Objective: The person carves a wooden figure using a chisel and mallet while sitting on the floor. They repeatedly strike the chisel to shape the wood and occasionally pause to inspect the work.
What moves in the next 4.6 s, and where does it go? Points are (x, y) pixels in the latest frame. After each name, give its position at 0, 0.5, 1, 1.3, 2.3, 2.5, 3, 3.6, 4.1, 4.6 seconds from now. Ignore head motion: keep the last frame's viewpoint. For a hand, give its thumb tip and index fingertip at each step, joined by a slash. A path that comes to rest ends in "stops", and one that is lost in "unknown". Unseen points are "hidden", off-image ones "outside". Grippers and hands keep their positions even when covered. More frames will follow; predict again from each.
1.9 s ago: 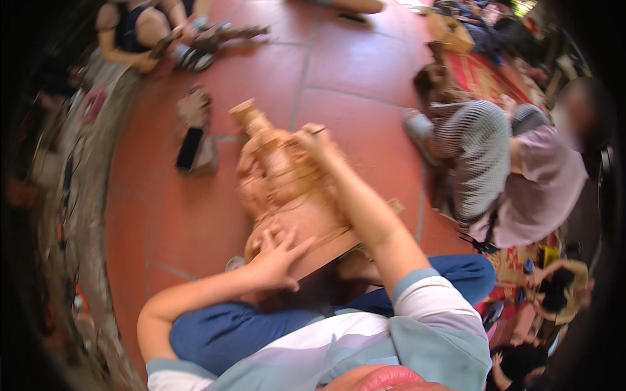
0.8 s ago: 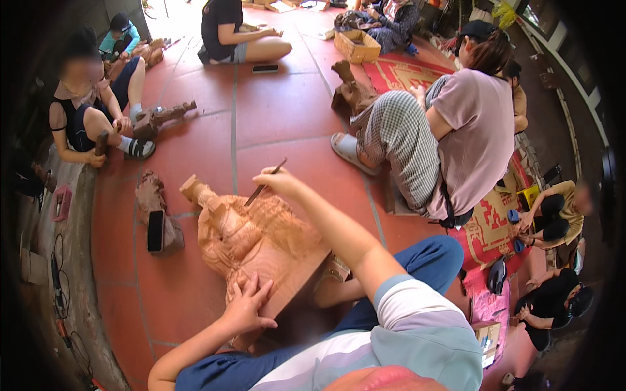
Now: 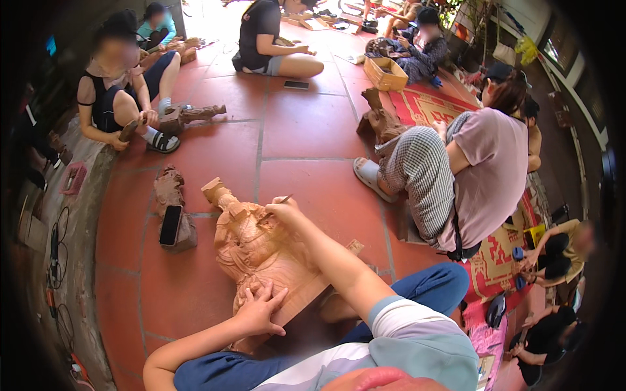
flat dark metal chisel: (277, 207) (273, 198) (274, 210) (273, 205) (267, 203) (269, 209) (264, 204) (257, 214) (261, 202) (273, 209)
right hand: (267, 209)/(272, 213) (263, 200)/(268, 203) (262, 212)/(269, 216) (262, 207)/(267, 209) (257, 205)/(263, 209) (257, 210)/(263, 214) (256, 205)/(259, 207) (250, 212)/(255, 214) (252, 206)/(259, 211) (261, 208)/(265, 213)

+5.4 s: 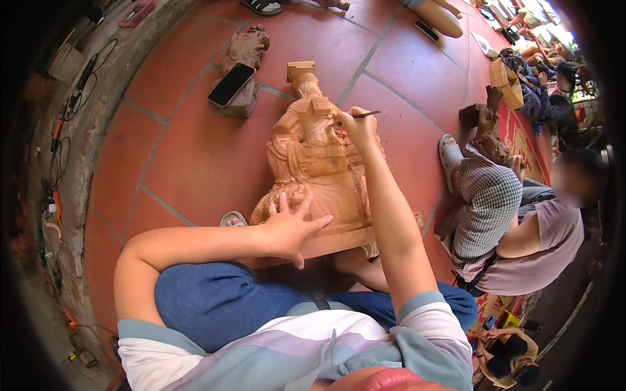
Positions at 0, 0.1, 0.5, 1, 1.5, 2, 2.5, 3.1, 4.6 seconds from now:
flat dark metal chisel: (356, 117) (354, 119) (347, 124) (352, 131) (351, 120) (353, 118) (341, 132) (317, 133) (323, 128)
right hand: (343, 116)/(349, 125) (341, 115)/(345, 124) (334, 119)/(338, 125) (341, 122)/(343, 130) (338, 115)/(344, 127) (340, 117)/(344, 127) (330, 125)/(334, 133) (311, 128)/(321, 133) (315, 126)/(321, 127)

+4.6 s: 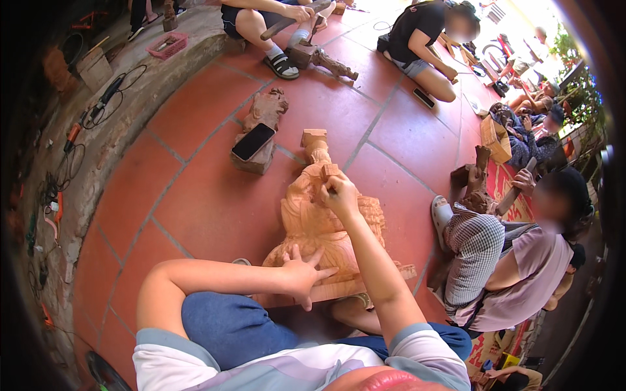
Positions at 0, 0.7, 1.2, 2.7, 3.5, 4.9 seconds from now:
flat dark metal chisel: (332, 191) (321, 199) (326, 190) (343, 187) (349, 187) hidden
right hand: (325, 189)/(330, 190) (316, 199)/(322, 199) (322, 193)/(326, 193) (333, 187)/(336, 187) (340, 182)/(345, 188) (326, 194)/(326, 191)

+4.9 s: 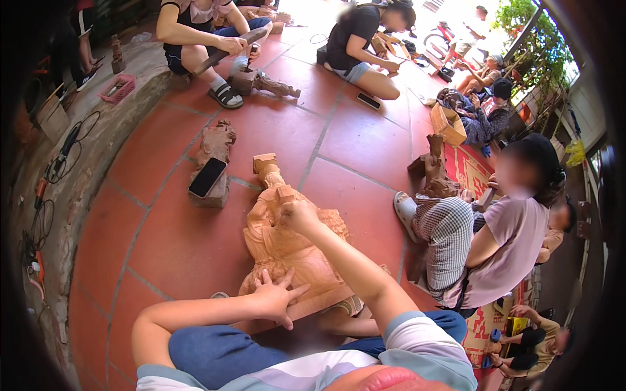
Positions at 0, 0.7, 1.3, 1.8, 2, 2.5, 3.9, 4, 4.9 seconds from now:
flat dark metal chisel: hidden (300, 207) (316, 203) (318, 207) (309, 197) (285, 218) (281, 201) (281, 211) (294, 216)
right hand: (286, 214)/(285, 212) (293, 211)/(293, 209) (301, 206)/(306, 209) (303, 205)/(307, 207) (302, 203)/(305, 205) (285, 222)/(290, 221) (279, 206)/(283, 204) (276, 211)/(280, 208) (272, 214)/(274, 211)

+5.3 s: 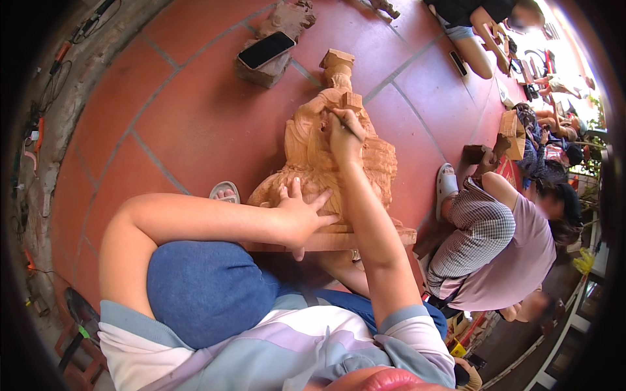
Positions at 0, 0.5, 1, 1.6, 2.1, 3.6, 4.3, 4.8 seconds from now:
flat dark metal chisel: (347, 128) (351, 125) (339, 133) (331, 140) (324, 138) (425, 224) (393, 158) (422, 107)
right hand: (332, 119)/(333, 117) (327, 116)/(325, 110) (336, 127)/(328, 124) (332, 130)/(325, 130) (328, 128)/(323, 131) (415, 216)/(405, 211) (371, 152)/(370, 148) (400, 107)/(392, 110)

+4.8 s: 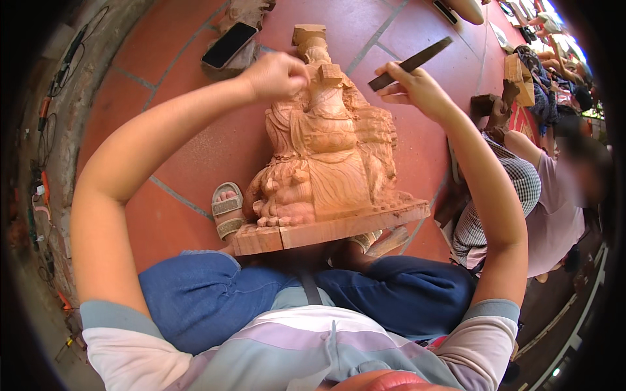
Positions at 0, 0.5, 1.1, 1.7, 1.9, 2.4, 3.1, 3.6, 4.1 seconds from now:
flat dark metal chisel: (411, 64) (382, 100) (287, 102) (274, 97) (276, 93) (271, 73) (281, 75) (304, 51) (332, 62)
left hand: (303, 86)/(305, 84) (282, 111)/(285, 107) (284, 94)/(286, 82) (279, 112)/(281, 107) (281, 111)/(283, 102) (270, 78)/(268, 81) (269, 66)/(277, 70) (261, 94)/(267, 79) (278, 103)/(282, 101)
right hand: (384, 68)/(378, 74) (351, 108)/(353, 106) (294, 133)/(294, 121) (296, 130)/(294, 120) (296, 129)/(296, 117) (272, 106)/(273, 97) (275, 85)/(270, 53) (296, 45)/(281, 55) (298, 84)/(296, 80)

